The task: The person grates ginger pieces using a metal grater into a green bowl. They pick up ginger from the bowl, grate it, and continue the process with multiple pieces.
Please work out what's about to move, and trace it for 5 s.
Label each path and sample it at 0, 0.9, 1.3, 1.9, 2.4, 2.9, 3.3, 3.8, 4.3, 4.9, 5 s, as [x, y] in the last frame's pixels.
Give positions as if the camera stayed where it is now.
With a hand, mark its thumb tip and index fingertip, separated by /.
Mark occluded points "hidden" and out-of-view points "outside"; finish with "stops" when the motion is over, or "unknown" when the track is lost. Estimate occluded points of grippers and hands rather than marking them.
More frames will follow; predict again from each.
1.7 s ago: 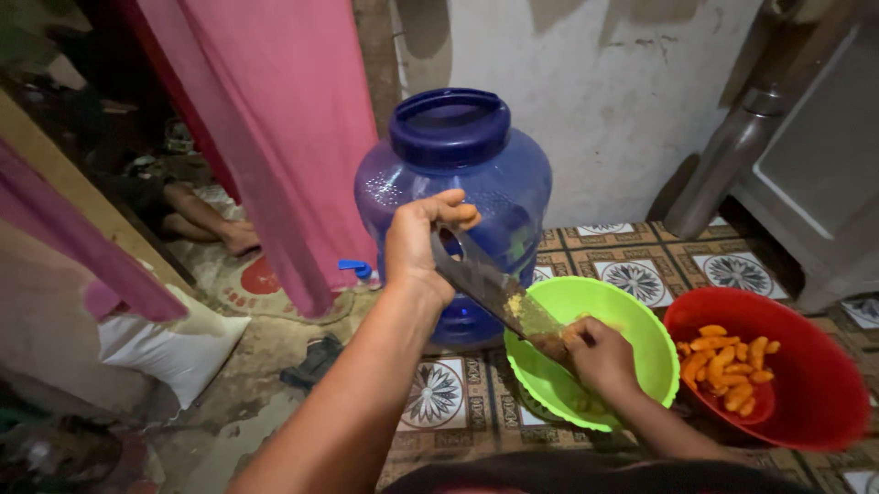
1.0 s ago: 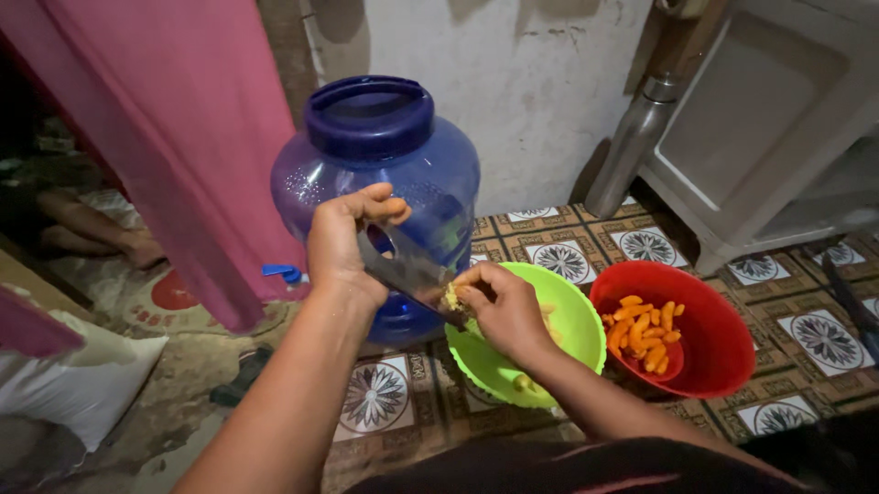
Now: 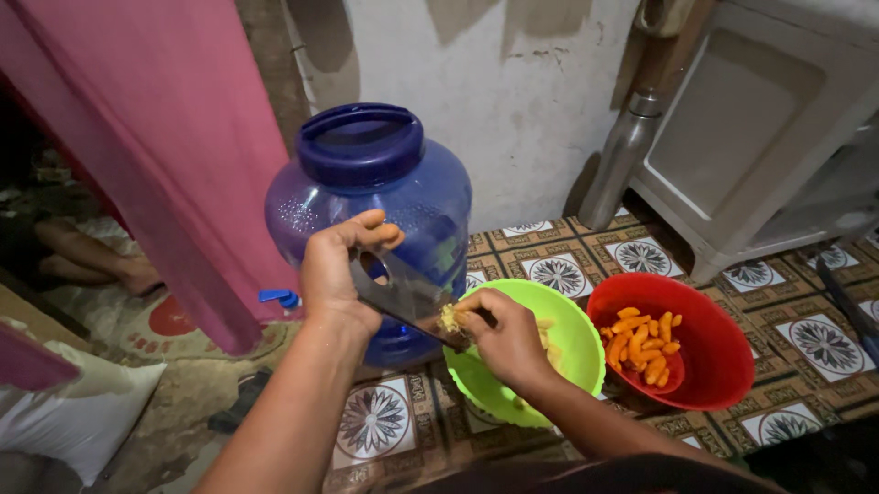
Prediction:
peeled ginger piece: [457, 314] [463, 314] [449, 314] [459, 319] [464, 320] [474, 327] [449, 316] [455, 316] [458, 314] [484, 328] [492, 336]
right hand: [466, 320]/[467, 317] [475, 322]/[472, 316] [467, 318]/[465, 314] [471, 326]/[472, 322] [475, 325]/[475, 323] [478, 330]/[479, 329] [465, 328]/[463, 322] [465, 329]/[463, 325] [462, 326]/[462, 324] [482, 329]/[480, 327] [489, 331]/[485, 330]

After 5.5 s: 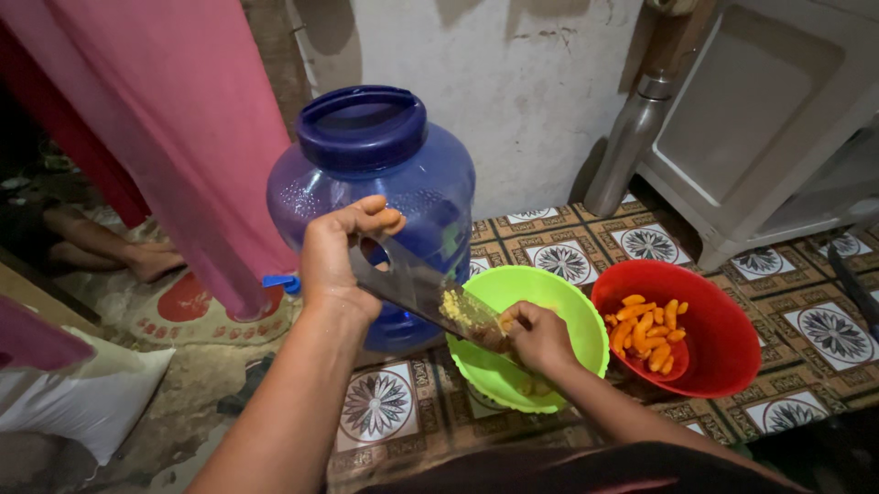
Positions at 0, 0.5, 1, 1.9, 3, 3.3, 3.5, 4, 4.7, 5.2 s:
peeled ginger piece: [504, 324] [485, 310] [476, 308] [494, 319] [465, 304] [517, 288] [506, 323] stops
right hand: [509, 325]/[504, 323] [490, 316]/[486, 311] [485, 314]/[483, 309] [493, 320]/[495, 319] [487, 303]/[480, 304] [516, 298]/[508, 297] [506, 329]/[500, 323] [510, 333]/[507, 334] [506, 328]/[504, 326] [502, 330]/[496, 328]

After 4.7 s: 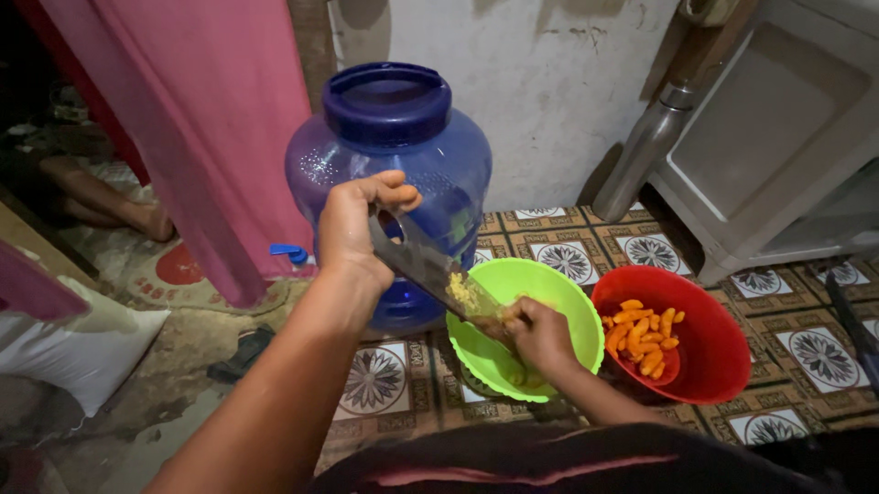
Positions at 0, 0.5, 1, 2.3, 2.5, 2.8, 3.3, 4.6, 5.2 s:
peeled ginger piece: [510, 314] [504, 316] [512, 327] [506, 314] [472, 289] [500, 314] [497, 310] [502, 314] [481, 294]
right hand: [504, 316]/[502, 313] [500, 316]/[494, 314] [517, 336]/[508, 328] [505, 320]/[500, 321] [479, 298]/[475, 297] [496, 313]/[493, 314] [495, 310]/[490, 312] [498, 314]/[496, 316] [490, 303]/[486, 301]

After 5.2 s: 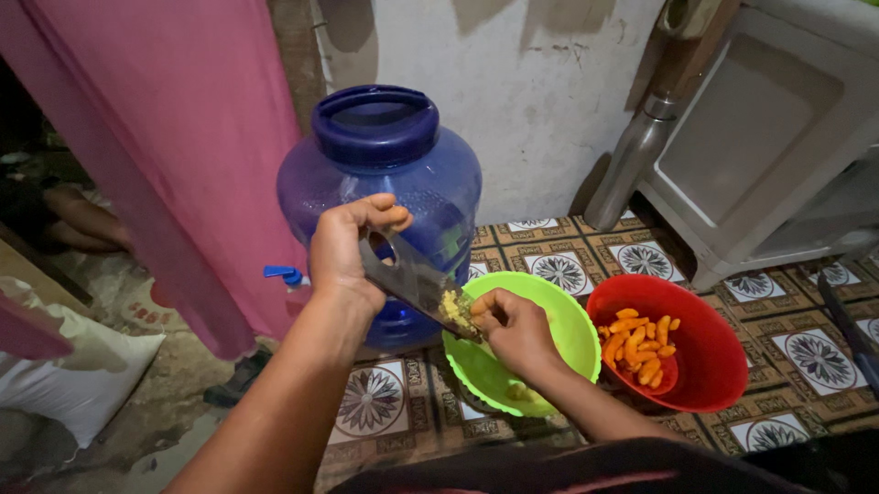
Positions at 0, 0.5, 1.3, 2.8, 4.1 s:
peeled ginger piece: [475, 312] [474, 306] [483, 313] [502, 332] hidden
right hand: [484, 320]/[480, 318] [479, 313]/[476, 311] [488, 317]/[483, 315] [509, 337]/[498, 327] [541, 323]/[542, 318]

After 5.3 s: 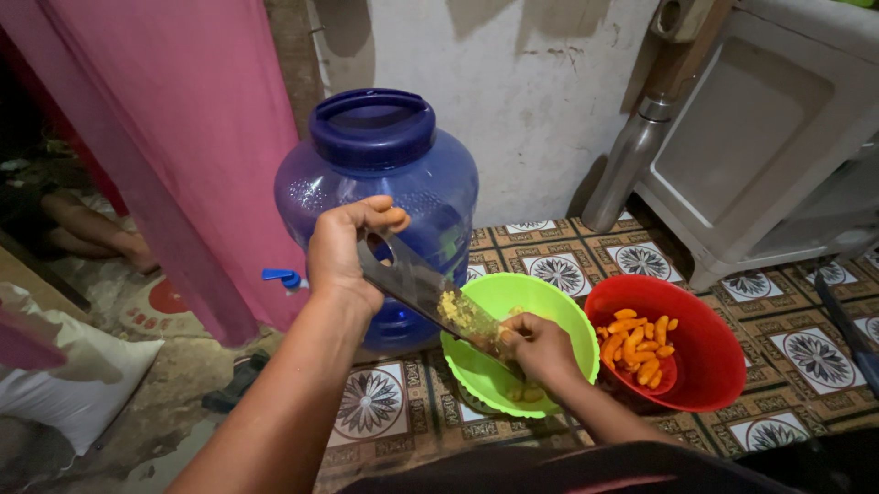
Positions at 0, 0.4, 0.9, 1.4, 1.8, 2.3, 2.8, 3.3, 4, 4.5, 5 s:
peeled ginger piece: [505, 333] [490, 324] [504, 339] [506, 341] [495, 331] [499, 336] [512, 334] [505, 335] [471, 317] [466, 318] [474, 324]
right hand: [505, 333]/[499, 333] [485, 323]/[486, 325] [500, 337]/[504, 338] [497, 335]/[504, 336] [490, 326]/[495, 328] [492, 331]/[498, 333] [500, 336]/[506, 335] [497, 329]/[501, 330] [476, 321]/[478, 320] [471, 321]/[474, 320] [478, 327]/[483, 328]

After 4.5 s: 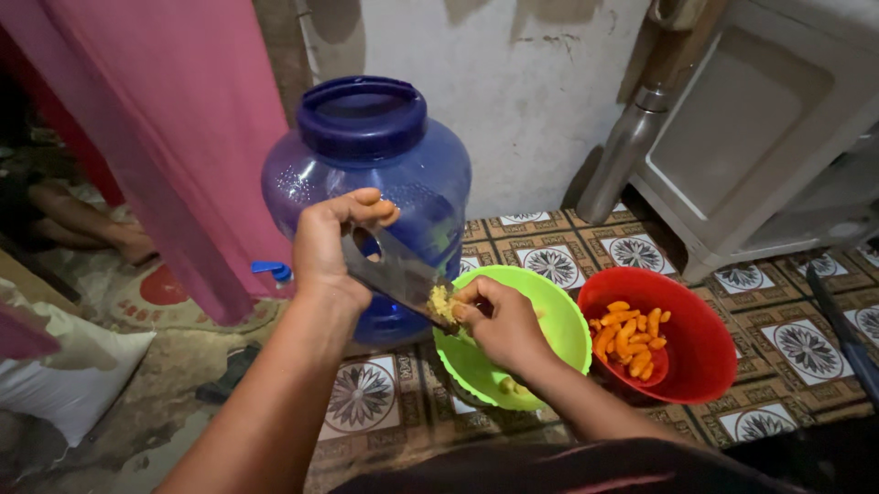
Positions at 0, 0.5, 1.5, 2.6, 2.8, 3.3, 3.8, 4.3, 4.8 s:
peeled ginger piece: [459, 307] [467, 314] [494, 322] [469, 299] [447, 293] [464, 304] [477, 309] [476, 311] [468, 307]
left hand: [365, 206]/[374, 189] [363, 205]/[371, 188] [344, 204]/[352, 189] [347, 206]/[353, 189] [349, 205]/[355, 186] [347, 206]/[352, 189] stops
right hand: [464, 311]/[467, 310] [471, 317]/[476, 318] [487, 322]/[487, 321] [464, 299]/[467, 302] [455, 298]/[455, 299] [462, 304]/[465, 307] [474, 311]/[476, 312] [472, 309]/[475, 311] [464, 304]/[466, 308]

